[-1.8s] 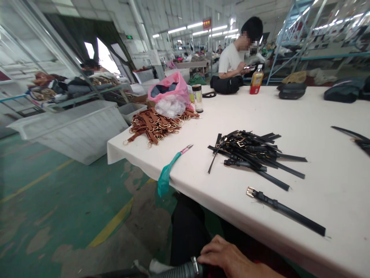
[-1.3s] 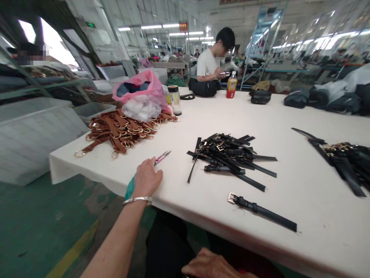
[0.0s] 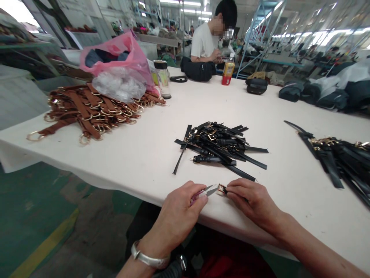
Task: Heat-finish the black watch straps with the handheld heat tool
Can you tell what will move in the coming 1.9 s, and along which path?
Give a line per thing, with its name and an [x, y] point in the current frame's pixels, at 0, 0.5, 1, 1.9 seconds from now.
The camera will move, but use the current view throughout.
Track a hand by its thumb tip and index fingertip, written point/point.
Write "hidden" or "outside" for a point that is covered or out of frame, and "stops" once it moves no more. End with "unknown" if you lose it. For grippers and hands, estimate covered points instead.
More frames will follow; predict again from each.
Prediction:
pink thread snips with teal ribbon: [206, 192] [215, 197] [218, 198] [229, 202]
left hand: [205, 197]/[211, 195] [214, 200]/[221, 198] [216, 200]/[219, 202] [222, 206]/[228, 196]
right hand: [232, 195]/[224, 193] [228, 190]/[228, 195] [227, 191]/[227, 197] [230, 186]/[231, 193]

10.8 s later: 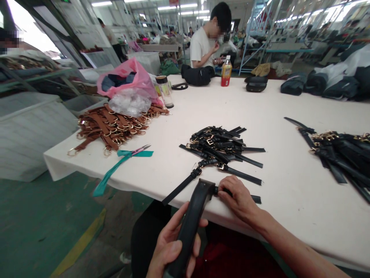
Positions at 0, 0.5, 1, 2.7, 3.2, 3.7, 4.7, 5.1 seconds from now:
black handheld heat tool with hose: [191, 222] [183, 225] [195, 224] [187, 223] [194, 225] [191, 220] [197, 225] [197, 222]
left hand: [179, 241]/[189, 205] [168, 246]/[181, 207] [183, 245]/[191, 207] [177, 235]/[183, 204] [184, 245]/[191, 210] [184, 228]/[189, 198] [191, 234]/[194, 202] [191, 228]/[195, 200]
right hand: [220, 191]/[222, 195] [218, 181]/[220, 185] [216, 178]/[220, 182] [220, 195]/[220, 192] [219, 195]/[220, 192] [219, 195]/[220, 192] [221, 196]/[219, 187] [227, 198]/[223, 190]

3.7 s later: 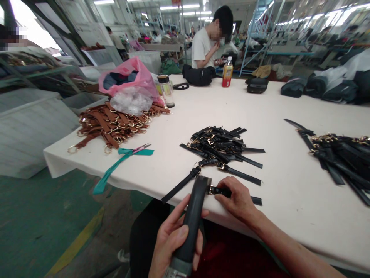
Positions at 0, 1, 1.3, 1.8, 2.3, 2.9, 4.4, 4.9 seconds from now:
black watch strap with gold buckle: [227, 193] [227, 193] [231, 194] [235, 195] [236, 194] [229, 195] [228, 194] [226, 190]
black handheld heat tool with hose: [192, 218] [198, 222] [198, 220] [201, 222] [199, 221] [197, 220] stops
left hand: [186, 225]/[190, 196] [192, 231]/[195, 200] [192, 226]/[196, 198] [193, 238]/[197, 204] unknown
right hand: [219, 195]/[220, 191] [221, 195]/[219, 186] [228, 198]/[223, 190] [231, 197]/[229, 192] [231, 197]/[232, 190] [221, 194]/[220, 194] [220, 192]/[221, 195] [223, 190]/[220, 193]

